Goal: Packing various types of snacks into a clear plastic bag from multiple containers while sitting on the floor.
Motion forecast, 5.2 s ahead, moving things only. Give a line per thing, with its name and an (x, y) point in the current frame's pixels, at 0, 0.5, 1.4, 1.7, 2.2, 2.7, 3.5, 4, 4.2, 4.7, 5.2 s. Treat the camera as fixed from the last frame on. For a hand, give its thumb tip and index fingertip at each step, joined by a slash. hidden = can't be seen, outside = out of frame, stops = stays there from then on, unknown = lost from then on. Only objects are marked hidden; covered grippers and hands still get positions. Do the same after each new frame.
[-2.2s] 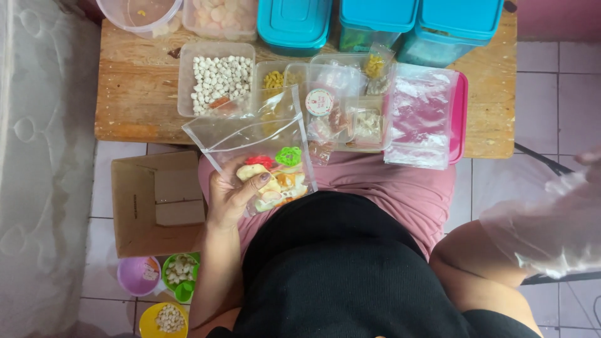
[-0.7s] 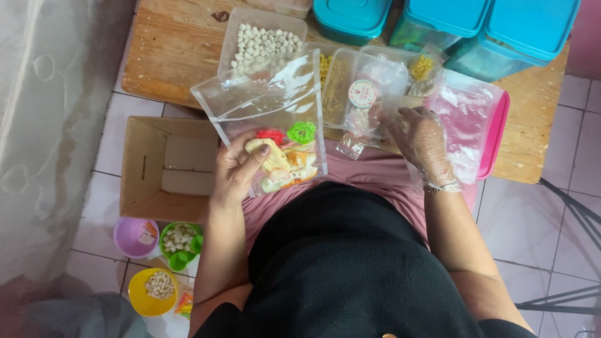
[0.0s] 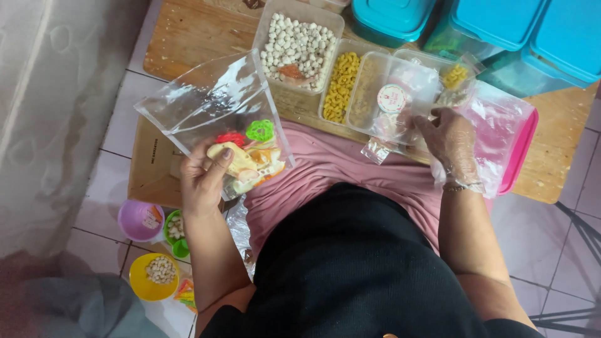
clear zip pouch of snacks: (225, 130) (221, 134) (294, 141) (295, 138) (243, 121) (322, 141) (397, 151) (344, 146) (337, 147) (347, 150) (364, 160)
clear square lid with round sticker: (392, 99) (442, 93) (487, 138) (512, 134) (447, 119) (426, 115) stops
small packet of yellow macaroni: (455, 76) (455, 76) (455, 76) (455, 76) (455, 76) (455, 76) (455, 76) (446, 72) (446, 72) (494, 77) (427, 126)
left hand: (230, 151)/(224, 137) (226, 162)/(222, 140) (288, 167)/(291, 148) (289, 164)/(292, 144) (248, 151)/(246, 130) (315, 162)/(317, 147) (379, 164)/(386, 153) (328, 166)/(336, 147) (323, 165)/(330, 149) (332, 168)/(339, 153) (348, 181)/(355, 164)
right hand: (417, 119)/(431, 116) (483, 113)/(479, 107) (511, 159)/(508, 158) (530, 159)/(528, 157) (471, 140)/(475, 135) (447, 139)/(461, 133) (418, 172)/(418, 164) (445, 73)/(459, 80) (459, 71)/(463, 71) (517, 76)/(527, 77) (448, 126)/(456, 116)

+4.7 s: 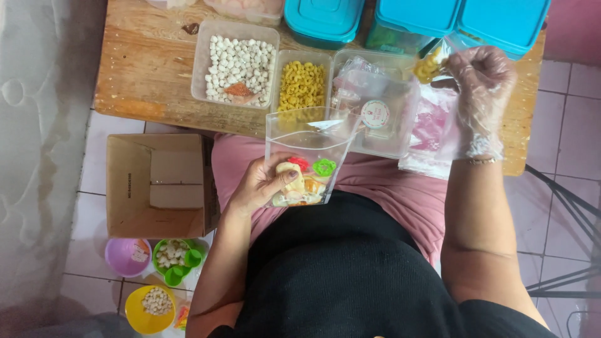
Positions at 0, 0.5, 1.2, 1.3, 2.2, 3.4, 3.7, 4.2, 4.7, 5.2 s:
clear zip pouch of snacks: (306, 158) (322, 167) (322, 171) (323, 172) (249, 150) (232, 150) (226, 151) (258, 144) (312, 134) (290, 149)
clear square lid with round sticker: (375, 114) (375, 114) (375, 114) (375, 114) (373, 110) (378, 145) (473, 119) (439, 113) (370, 113) (383, 177)
small packet of yellow macaroni: (430, 66) (357, 131) (333, 183) (332, 184) (261, 154) (248, 154) (242, 154) (273, 152) (325, 144) (302, 160)
left hand: (294, 179)/(299, 162) (309, 190)/(314, 172) (318, 188)/(316, 181) (317, 186)/(316, 179) (243, 171)/(244, 152) (228, 167)/(229, 160) (223, 173)/(223, 156) (252, 168)/(253, 152) (303, 153)/(305, 140) (277, 166)/(280, 159)
right hand: (453, 60)/(462, 61) (383, 125)/(385, 115) (343, 162)/(325, 167) (346, 160)/(326, 168) (408, 92)/(416, 98) (417, 122)/(418, 114) (521, 118)/(521, 118) (486, 111)/(482, 107) (411, 90)/(412, 84) (416, 148)/(413, 142)

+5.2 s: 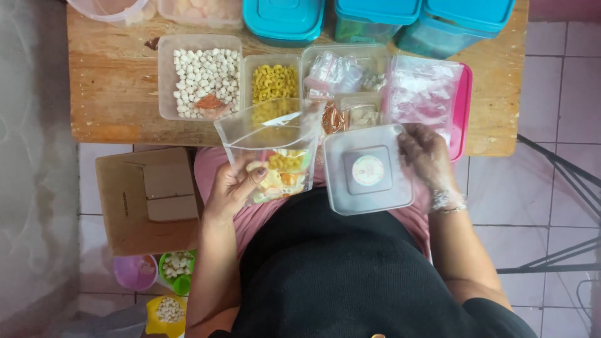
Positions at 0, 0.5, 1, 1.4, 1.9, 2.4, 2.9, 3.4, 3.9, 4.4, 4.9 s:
clear zip pouch of snacks: (273, 150) (267, 149) (271, 149) (279, 150) (326, 162) (323, 169) (318, 168) (317, 171) (307, 181) (193, 171) (185, 179)
clear square lid with round sticker: (368, 170) (323, 111) (308, 111) (308, 111) (308, 111) (308, 111) (308, 111) (308, 111) (308, 111) (315, 105) (324, 96)
small packet of yellow macaroni: (285, 161) (281, 159) (287, 161) (291, 161) (328, 174) (329, 180) (329, 179) (329, 183) (323, 194) (220, 179) (213, 184)
small packet of white balls: (374, 81) (375, 80) (376, 79) (404, 78) (376, 128) (334, 186) (292, 187) (288, 200) (283, 203) (183, 193) (176, 198)
left hand: (262, 169)/(264, 162) (262, 169)/(264, 164) (263, 176)/(267, 161) (270, 175)/(272, 159) (306, 182)/(313, 162) (311, 185)/(314, 177) (313, 187)/(313, 177) (314, 188)/(318, 172) (313, 191)/(319, 175) (197, 185)/(200, 167) (193, 194)/(195, 176)
right hand: (404, 135)/(401, 129) (372, 85)/(371, 81) (398, 72)/(399, 75) (426, 81)/(429, 73) (416, 107)/(426, 92) (364, 151)/(354, 156) (319, 150)/(303, 155) (317, 161)/(294, 161) (292, 170)/(299, 166) (340, 110)/(360, 106) (368, 85)/(369, 90)

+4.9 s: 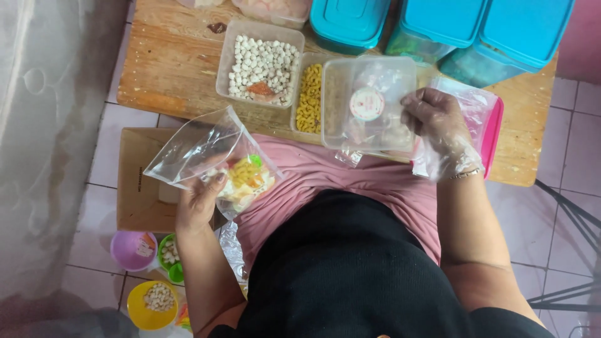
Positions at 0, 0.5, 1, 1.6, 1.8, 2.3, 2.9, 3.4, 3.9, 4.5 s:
clear zip pouch of snacks: (218, 163) (184, 179) (232, 160) (281, 169) (281, 170) (287, 171) (291, 171) (298, 170) (334, 169) (342, 180)
clear square lid with round sticker: (367, 103) (237, 62) (250, 62) stops
small packet of yellow macaroni: (244, 173) (213, 186) (253, 173) (299, 180) (300, 180) (306, 182) (308, 183) (316, 183) (343, 187) hidden
small packet of white balls: (218, 178) (187, 198) (228, 178) (275, 182) (275, 182) (280, 182) (284, 180) (290, 179) (322, 177) (332, 182)
small sachet of red chili powder: hidden hidden hidden hidden (362, 117) (356, 120) (362, 120) (393, 114) (432, 122) (365, 168)
left hand: (223, 179)/(228, 162) (190, 198)/(186, 176) (240, 178)/(241, 157) (284, 181)/(291, 168) (286, 184)/(292, 166) (292, 186)/(297, 167) (294, 186)/(299, 167) (301, 183)/(308, 163) (334, 186)/(342, 167) (349, 191)/(351, 175)
right hand: (404, 101)/(404, 106) (282, 73)/(290, 59) (384, 128)/(390, 113) (357, 129)/(367, 124) (367, 122)/(371, 125) (362, 136)/(360, 114) (365, 126)/(367, 124) (419, 113)/(411, 109) (443, 122)/(442, 106) (382, 160)/(359, 152)

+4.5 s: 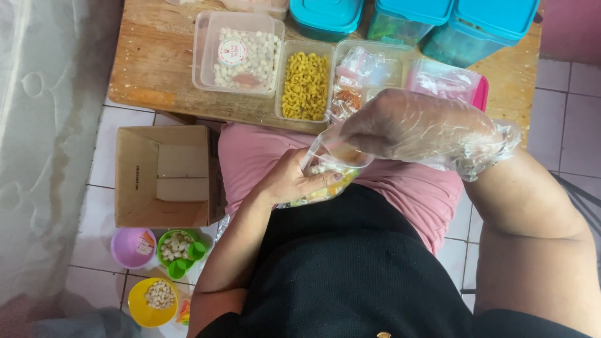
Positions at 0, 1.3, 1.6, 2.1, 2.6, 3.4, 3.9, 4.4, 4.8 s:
clear zip pouch of snacks: (329, 169) (253, 152) (269, 155) (277, 157) (314, 163) (326, 173) stops
small packet of yellow macaroni: hidden (274, 170) (290, 172) (295, 174) (318, 182) hidden hidden hidden hidden
small packet of white balls: (319, 171) (251, 169) (265, 172) (271, 170) hidden hidden hidden hidden hidden
small sachet of red chili powder: (346, 153) (280, 148) (296, 150) (302, 152) (330, 158) hidden hidden hidden hidden
small sachet of white seasoning: hidden hidden (382, 114) (406, 118) (420, 104) (343, 170) hidden hidden hidden
left hand: (335, 180)/(338, 163) (251, 164)/(257, 163) (264, 167)/(273, 163) (274, 169)/(284, 159) (310, 176)/(313, 162) (327, 183)/(326, 173) (331, 196)/(331, 165) (328, 183)/(328, 168) (334, 182)/(336, 162)
right hand: (361, 144)/(340, 138) (385, 116)/(390, 101) (379, 119)/(383, 113) (407, 110)/(412, 94) (435, 94)/(437, 86) (347, 156)/(330, 159) (347, 202)/(318, 187) (346, 185)/(329, 175) (343, 189)/(314, 178)

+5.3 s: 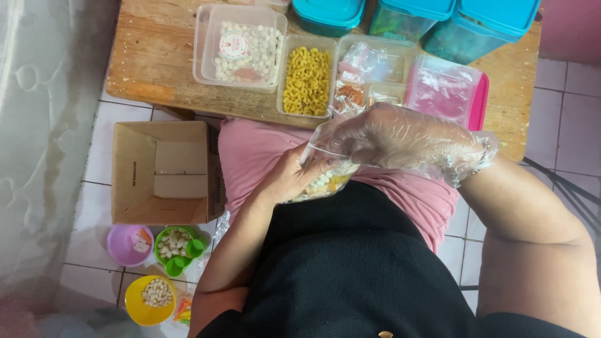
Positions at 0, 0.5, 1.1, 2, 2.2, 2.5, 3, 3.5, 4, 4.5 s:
clear zip pouch of snacks: (327, 165) (323, 163) (327, 166) (328, 157) (332, 152) (339, 154) (346, 157) (351, 168) (347, 167) (346, 166)
small packet of white balls: (321, 178) (318, 176) (323, 175) (318, 170) (319, 169) (324, 173) (328, 177) (337, 183) (330, 179) (329, 179)
small sachet of red chili powder: hidden hidden hidden (356, 152) (356, 151) (362, 159) (367, 160) (375, 173) (369, 170) (368, 169)
small sachet of white seasoning: (345, 167) (343, 161) (344, 162) (342, 149) (342, 147) (348, 152) (352, 157) (360, 170) (355, 164) (355, 163)
left hand: (335, 165)/(337, 152) (336, 153)/(337, 144) (342, 151)/(343, 135) (328, 135)/(334, 129) (325, 136)/(328, 126) (330, 137)/(336, 129) (341, 147)/(346, 145) (349, 157)/(355, 159) (342, 153)/(351, 155) (339, 148)/(346, 148)
right hand: (358, 160)/(328, 144) (351, 152)/(331, 139) (357, 151)/(330, 143) (358, 117)/(359, 96) (379, 133)/(381, 92) (372, 144)/(377, 136) (381, 141)/(382, 132) (382, 167)/(382, 160) (378, 155)/(362, 146) (363, 149)/(352, 142)

